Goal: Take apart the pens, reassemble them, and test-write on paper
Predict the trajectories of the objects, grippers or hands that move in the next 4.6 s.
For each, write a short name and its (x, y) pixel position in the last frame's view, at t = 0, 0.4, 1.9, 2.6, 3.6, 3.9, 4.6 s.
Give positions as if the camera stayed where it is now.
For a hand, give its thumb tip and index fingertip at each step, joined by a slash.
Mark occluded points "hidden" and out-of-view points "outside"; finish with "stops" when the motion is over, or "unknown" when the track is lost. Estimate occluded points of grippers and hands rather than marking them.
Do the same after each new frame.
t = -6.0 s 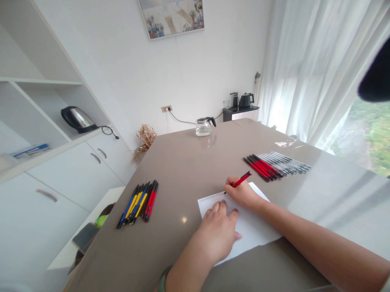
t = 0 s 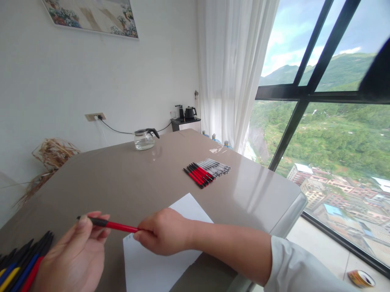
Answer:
red pen barrel: (122, 227) (125, 234) (126, 234) (131, 234) (130, 229) (135, 235) (137, 235)
black pen grip tip: (94, 221) (95, 227) (105, 227) (107, 225) (108, 220) stops
left hand: (94, 218)/(96, 215) (87, 225)/(96, 220) (95, 219)/(104, 218) (97, 220)/(106, 217) (108, 221)/(113, 214) stops
right hand: (138, 238)/(145, 244) (137, 237)/(134, 263) (128, 242)/(137, 241) (130, 226)/(132, 243) (128, 233)/(137, 236) (130, 229)/(135, 239) (128, 237)/(138, 235)

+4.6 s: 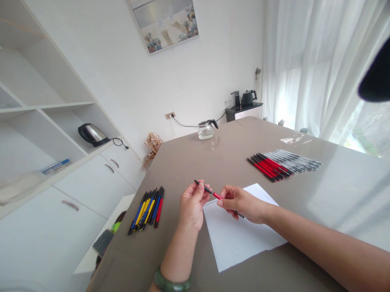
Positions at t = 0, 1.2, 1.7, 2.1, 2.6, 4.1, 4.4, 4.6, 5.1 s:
red pen barrel: (224, 202) (234, 212) (235, 213) (235, 213) (235, 211) (241, 201) stops
black pen grip tip: (204, 187) (202, 184) (198, 184) (197, 183) (205, 186) (200, 184) (187, 188) stops
thin ink refill: hidden (213, 195) (212, 195) (212, 196) hidden (224, 179) stops
left hand: (203, 185)/(203, 182) (202, 185)/(203, 180) (199, 183)/(199, 180) (196, 183)/(198, 180) (207, 186)/(207, 184) (200, 184)/(201, 180) (191, 189)/(187, 188) (191, 189)/(187, 190) (190, 192)/(186, 195)
right hand: (220, 201)/(224, 203) (221, 198)/(221, 204) (221, 200)/(222, 205) (222, 201)/(222, 206) (220, 193)/(221, 203) (229, 183)/(227, 188) stops

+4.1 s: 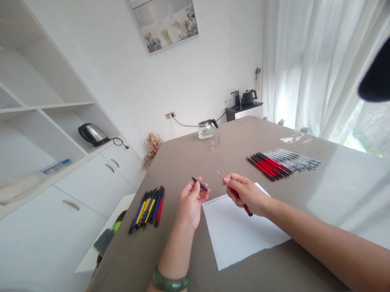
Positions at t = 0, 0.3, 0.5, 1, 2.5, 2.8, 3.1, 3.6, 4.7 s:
red pen barrel: (240, 200) (240, 200) (240, 200) (240, 199) (237, 211) (240, 210) (243, 208) (242, 207) (232, 205)
black pen grip tip: (199, 183) (187, 187) (187, 187) (188, 189) hidden hidden hidden hidden (187, 192)
thin ink refill: (223, 178) (223, 178) (223, 178) (223, 178) (213, 191) (219, 188) (226, 184) (225, 183) (226, 171)
small metal spring: hidden hidden hidden hidden (199, 181) (193, 184) (195, 185) (199, 187) (196, 189)
left hand: (200, 183)/(201, 179) (191, 188)/(186, 187) (191, 188)/(187, 189) (190, 192)/(186, 194) (202, 184)/(204, 187) (196, 186)/(195, 191) (199, 190)/(198, 190) (199, 190)/(197, 191) (235, 208)/(238, 214)
right hand: (228, 182)/(227, 187) (230, 181)/(227, 185) (230, 181)/(227, 186) (230, 182)/(227, 186) (221, 192)/(221, 200) (223, 190)/(225, 198) (225, 188)/(226, 195) (226, 188)/(226, 195) (233, 167)/(234, 170)

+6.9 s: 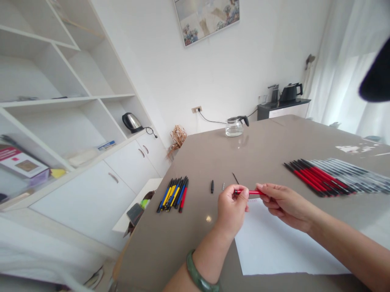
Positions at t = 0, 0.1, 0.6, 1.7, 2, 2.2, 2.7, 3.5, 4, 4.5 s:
red pen barrel: (251, 193) (251, 191) (233, 180) (239, 181) (255, 194) (272, 179) (265, 179) (246, 194) (246, 191) (244, 196)
left hand: (247, 190)/(248, 191) (248, 193)/(249, 194) (237, 186)/(240, 188) (241, 189)/(244, 191) (251, 197)/(252, 194) (248, 197)/(244, 186) (251, 202)/(243, 188) (240, 191)/(239, 189) (238, 190)/(241, 191) (231, 183)/(236, 188)
right hand: (260, 186)/(265, 196) (264, 182)/(263, 188) (258, 181)/(258, 181) (254, 169)/(251, 175) (260, 183)/(267, 196) (271, 178)/(277, 187) (263, 185)/(269, 194) (256, 193)/(255, 200) (259, 189)/(255, 191) (257, 198)/(259, 206)

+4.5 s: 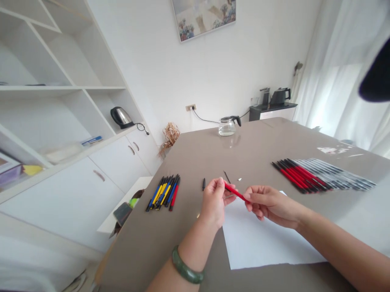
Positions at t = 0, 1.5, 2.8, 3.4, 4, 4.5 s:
red pen barrel: (235, 192) (237, 188) (233, 187) (235, 191) (243, 188) (226, 179)
left hand: (223, 179)/(227, 184) (233, 185)/(234, 192) (230, 183)/(227, 189) (233, 187)/(231, 190) (240, 192)/(241, 198) (231, 184)/(234, 191)
right hand: (247, 194)/(249, 202) (252, 183)/(244, 187) (256, 182)/(251, 184) (253, 180)/(250, 184) (254, 182)/(246, 177) (239, 198)/(241, 200)

